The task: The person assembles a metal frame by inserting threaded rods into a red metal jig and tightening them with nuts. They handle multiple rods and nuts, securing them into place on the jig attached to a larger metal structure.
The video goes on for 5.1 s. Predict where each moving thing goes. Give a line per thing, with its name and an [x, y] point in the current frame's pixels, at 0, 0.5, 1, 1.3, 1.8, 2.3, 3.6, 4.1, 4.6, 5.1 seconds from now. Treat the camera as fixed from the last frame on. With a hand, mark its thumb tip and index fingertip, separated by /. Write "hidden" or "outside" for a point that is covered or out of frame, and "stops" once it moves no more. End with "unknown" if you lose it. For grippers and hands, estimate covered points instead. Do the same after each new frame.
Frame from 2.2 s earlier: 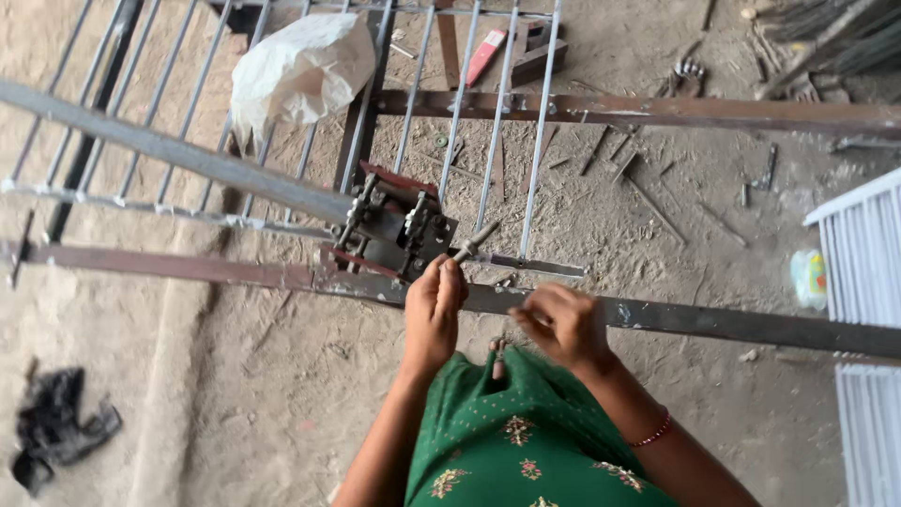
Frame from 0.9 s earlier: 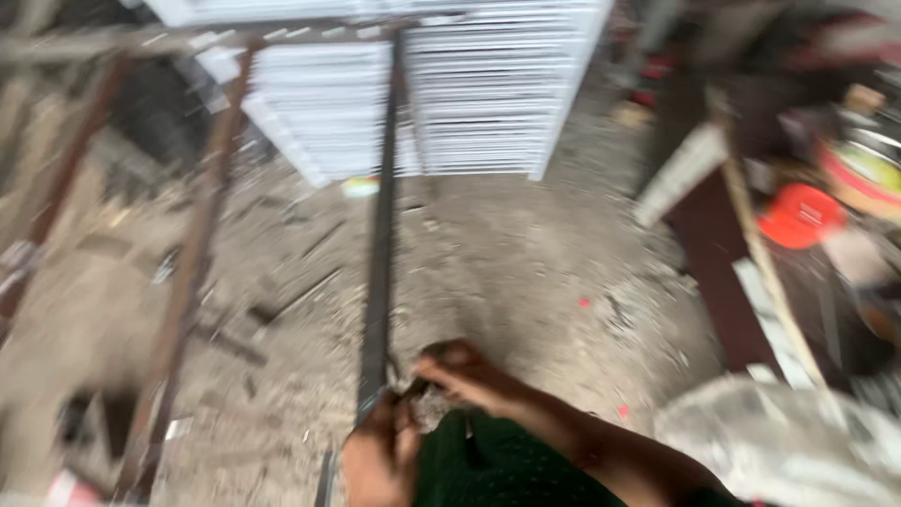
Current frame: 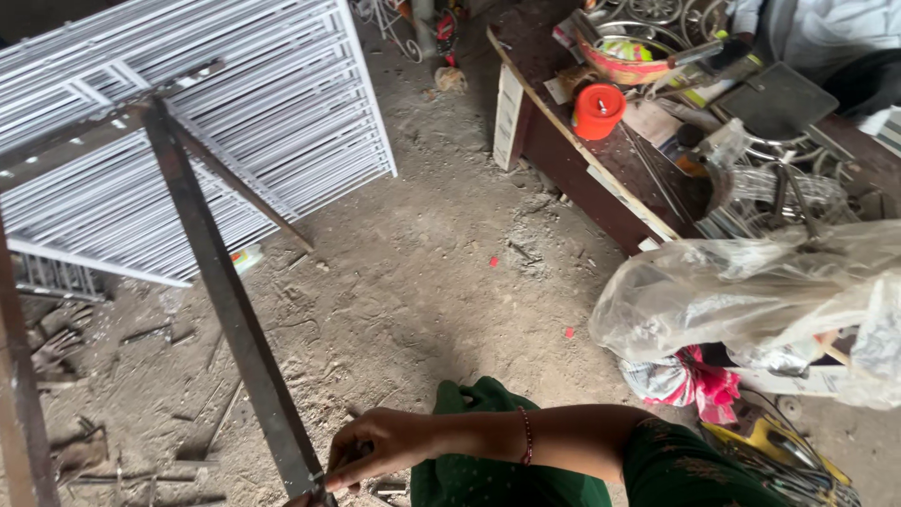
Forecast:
threaded metal rod: [332, 477] [342, 478] [333, 504] outside outside outside outside outside outside outside
right hand: [342, 481]/[341, 480] [358, 463]/[356, 470] [365, 490]/[350, 487] [342, 498]/[342, 506] outside outside outside outside outside outside

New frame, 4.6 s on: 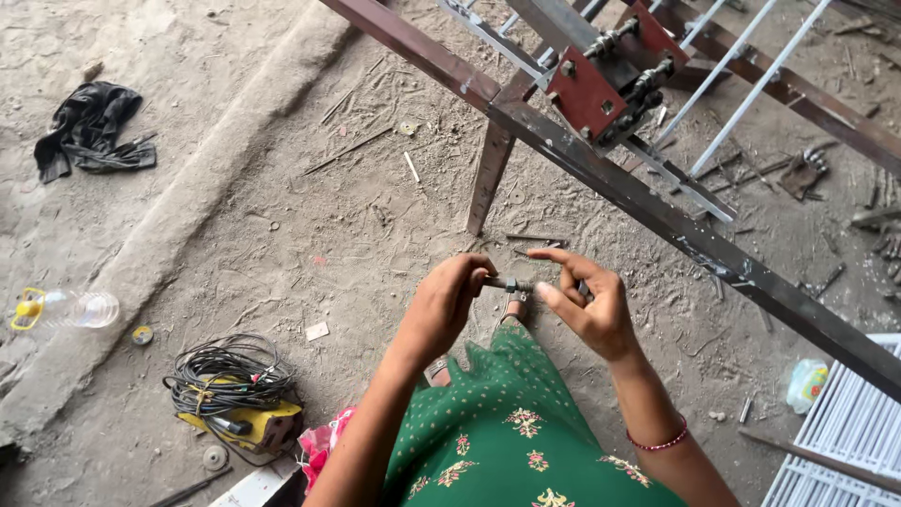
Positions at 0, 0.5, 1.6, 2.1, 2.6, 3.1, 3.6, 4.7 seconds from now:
threaded metal rod: [505, 284] [496, 270] [487, 272] [486, 279] [487, 273] [474, 267] [467, 270] [482, 291]
silver hex nut: [511, 284] [512, 267] [499, 270] [499, 276] [502, 271] [494, 264] hidden hidden
left hand: [482, 272]/[486, 266] [479, 265]/[486, 264] [461, 266]/[471, 269] [460, 272]/[468, 274] [459, 268]/[469, 269] [448, 261]/[458, 264] [442, 265]/[454, 268] [480, 300]/[474, 292]
right hand: [537, 290]/[530, 260] [514, 310]/[520, 261] [506, 321]/[512, 292] [507, 323]/[520, 306] [505, 320]/[513, 280] [491, 314]/[498, 263] [485, 310]/[495, 268] [497, 341]/[507, 287]

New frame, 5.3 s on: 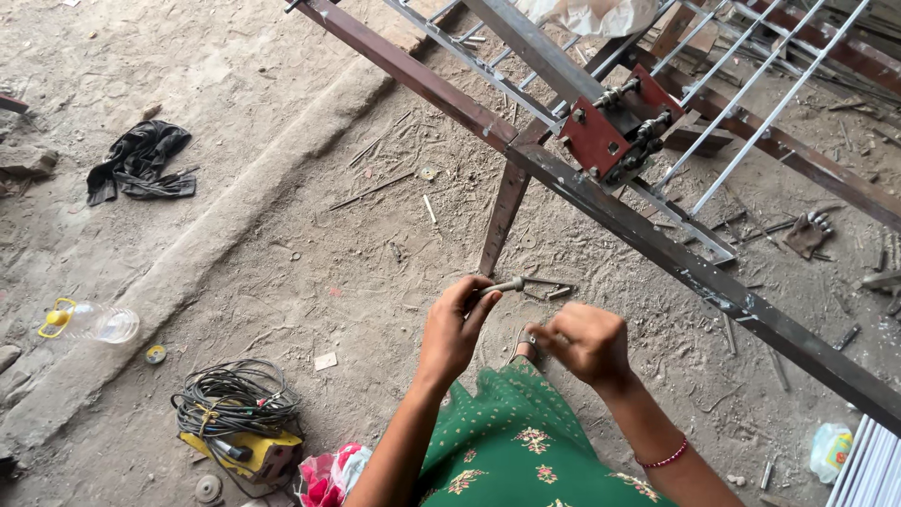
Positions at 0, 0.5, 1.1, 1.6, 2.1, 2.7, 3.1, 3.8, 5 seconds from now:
threaded metal rod: [500, 287] [512, 310] [515, 310] [518, 317] [517, 323] [517, 308] [526, 289] [580, 229] [639, 179]
silver hex nut: [518, 283] [530, 311] [534, 311] [538, 321] [536, 328] [536, 308] [548, 296] [601, 235] [652, 188]
handful of dark metal nuts: hidden hidden hidden hidden [543, 350] [547, 335] [573, 302] [627, 233] [679, 188]
left hand: [499, 295]/[491, 291] [512, 314]/[502, 307] [515, 313]/[504, 306] [522, 321]/[507, 315] [514, 326]/[500, 319] [517, 310]/[504, 305] [528, 288]/[513, 287] [585, 226]/[563, 238] [656, 169]/[633, 184]
right hand: [533, 322]/[549, 318] [538, 305]/[528, 312] [542, 315]/[530, 312] [543, 314]/[532, 324] [541, 310]/[523, 323] [547, 300]/[530, 320] [542, 307]/[542, 292] [598, 243]/[598, 235] [657, 186]/[650, 191]

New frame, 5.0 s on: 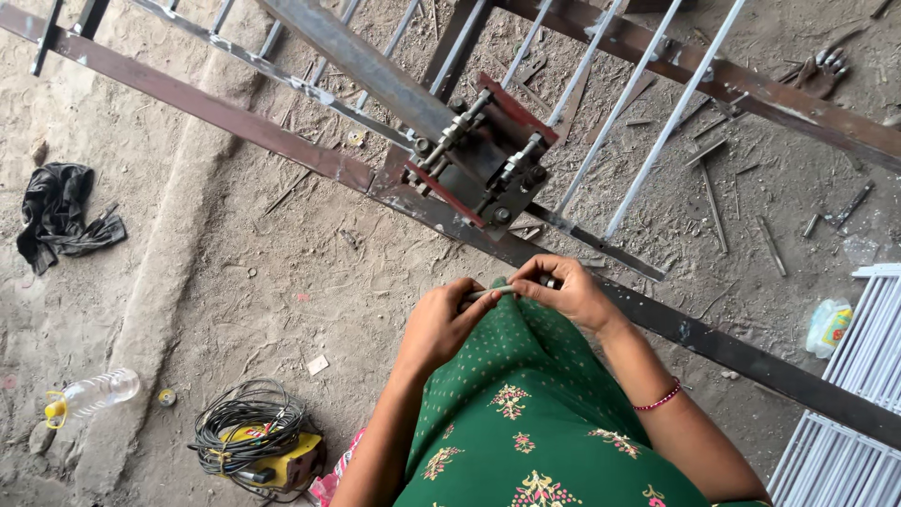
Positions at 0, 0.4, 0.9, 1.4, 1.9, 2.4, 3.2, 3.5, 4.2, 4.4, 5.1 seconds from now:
threaded metal rod: [491, 292] [511, 296] [492, 286] [438, 280] [406, 283] [391, 272] [444, 232] [467, 203] [480, 207] stops
silver hex nut: [515, 287] [529, 292] [519, 280] [468, 275] [440, 279] [489, 261] [511, 223] [501, 201] [500, 191] stops
handful of dark metal nuts: [549, 282] [558, 290] [555, 281] hidden hidden hidden hidden hidden [546, 203] [550, 200] [545, 195]
left hand: [498, 297]/[482, 303] [504, 299]/[492, 316] [490, 303]/[483, 284] [421, 291]/[423, 277] [392, 295]/[394, 282] [379, 267]/[388, 272] [441, 250]/[443, 221] [451, 247]/[456, 212] [448, 241]/[457, 217] stops
right hand: [519, 289]/[516, 287] [528, 309]/[522, 285] [521, 288]/[518, 273] [479, 268]/[468, 269] [444, 275]/[440, 271] [495, 259]/[489, 258] [519, 227]/[512, 223] [509, 209]/[501, 196] [508, 201]/[503, 179] stops

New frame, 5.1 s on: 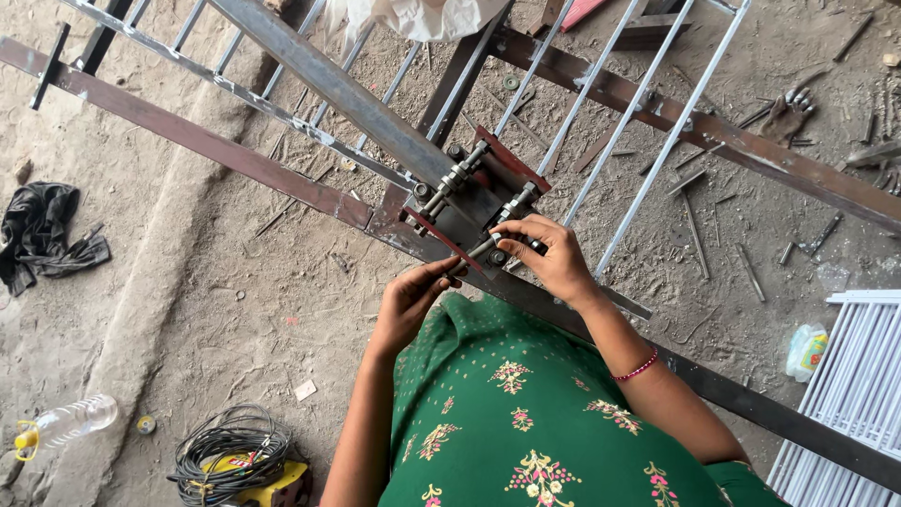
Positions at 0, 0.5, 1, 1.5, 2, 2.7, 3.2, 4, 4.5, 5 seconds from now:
left hand: [446, 283]/[455, 261] [437, 278]/[451, 257] [442, 280]/[453, 258] [448, 288]/[455, 264] [452, 284]/[455, 264] [456, 276]/[454, 261] [457, 270]/[454, 257] [458, 267]/[456, 255] [456, 279]/[456, 265] [457, 281]/[458, 266]

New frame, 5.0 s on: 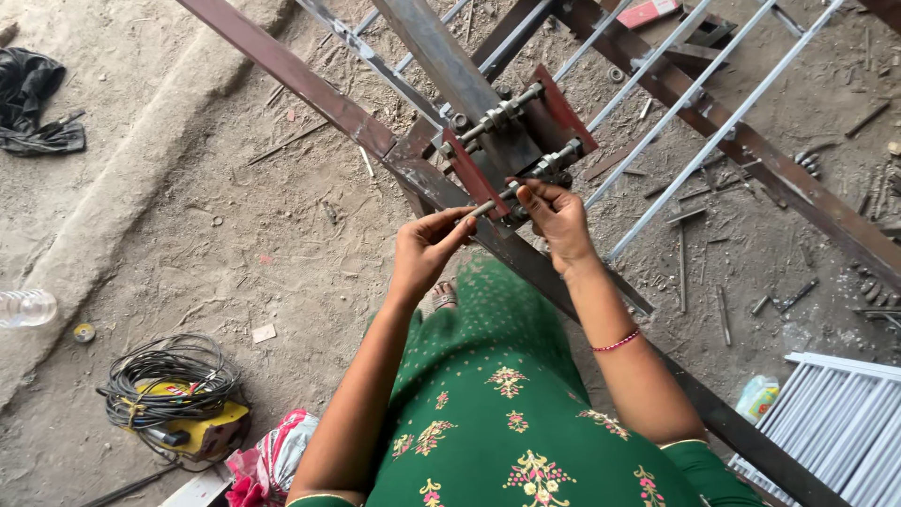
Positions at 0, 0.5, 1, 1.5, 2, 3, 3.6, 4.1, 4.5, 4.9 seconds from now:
right hand: [524, 193]/[514, 191] [528, 196]/[520, 191] [527, 194]/[515, 179] [516, 185]/[525, 196] [527, 199]/[518, 182] [566, 188]/[526, 194] [572, 184]/[517, 196] [564, 189]/[509, 191] [576, 189]/[541, 216] [571, 183]/[512, 189]

